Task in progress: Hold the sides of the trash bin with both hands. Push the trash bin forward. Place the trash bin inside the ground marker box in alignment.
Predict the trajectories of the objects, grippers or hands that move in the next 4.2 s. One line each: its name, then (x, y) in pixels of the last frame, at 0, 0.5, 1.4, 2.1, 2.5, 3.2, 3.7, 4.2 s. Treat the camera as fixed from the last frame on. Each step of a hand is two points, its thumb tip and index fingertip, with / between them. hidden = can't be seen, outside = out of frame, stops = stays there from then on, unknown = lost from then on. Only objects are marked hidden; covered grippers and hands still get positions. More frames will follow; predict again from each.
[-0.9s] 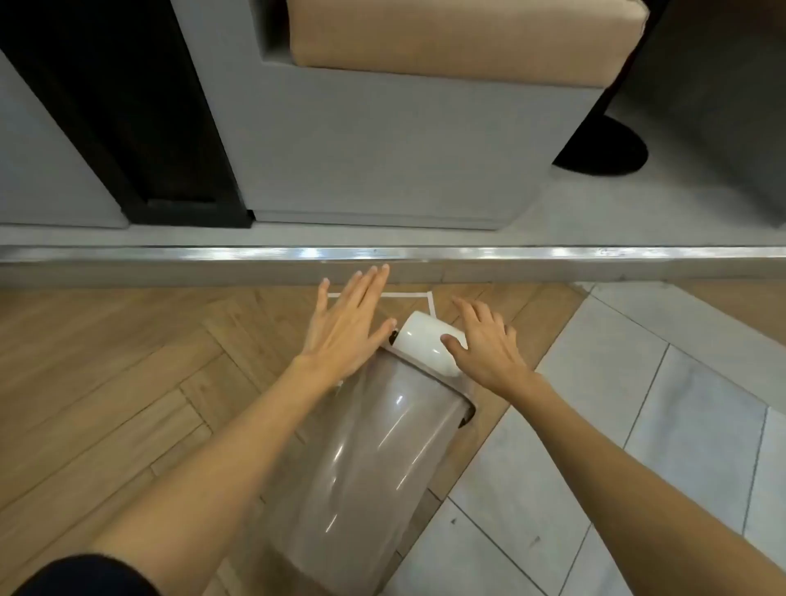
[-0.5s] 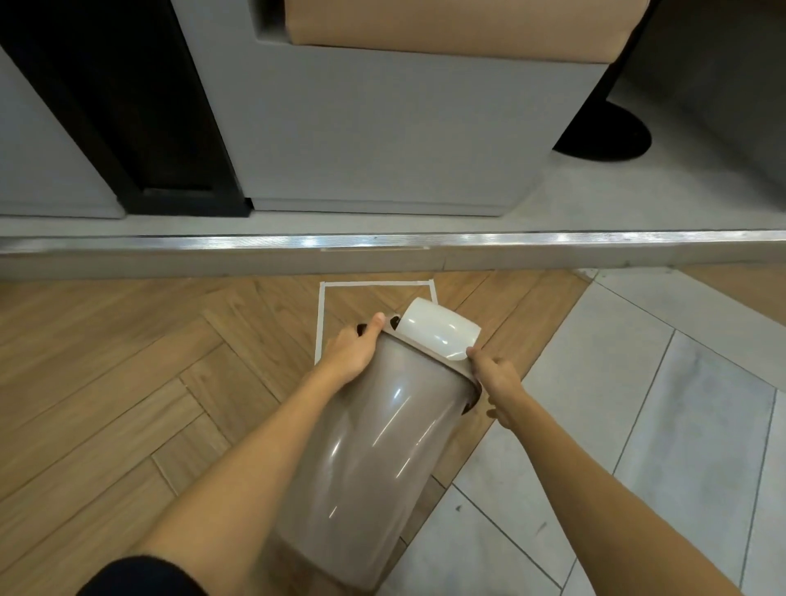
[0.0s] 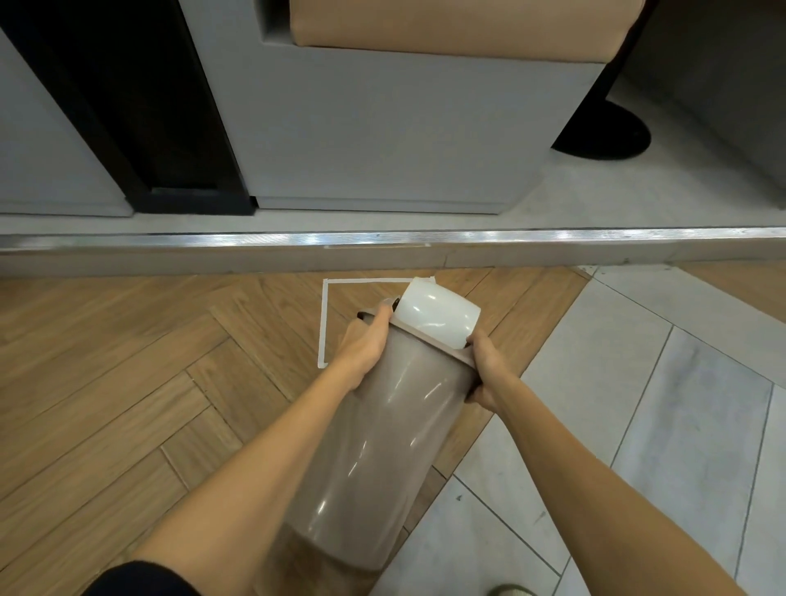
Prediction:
beige trash bin with white swing lid: (387, 421) (386, 373) (370, 398) (373, 403) (373, 357) (380, 269) (379, 257) (385, 243)
left hand: (389, 301)/(384, 327) (357, 312)/(343, 292) (353, 427)/(301, 366) (311, 340)/(265, 313) (346, 324)/(316, 308) (357, 223)/(329, 229) (353, 211)/(326, 221) (353, 211)/(314, 219)
right hand: (465, 336)/(454, 349) (475, 309)/(471, 304) (462, 365)/(465, 316) (469, 343)/(492, 311) (467, 309)/(460, 299) (447, 214)/(443, 219) (443, 200)/(441, 206) (444, 197)/(457, 201)

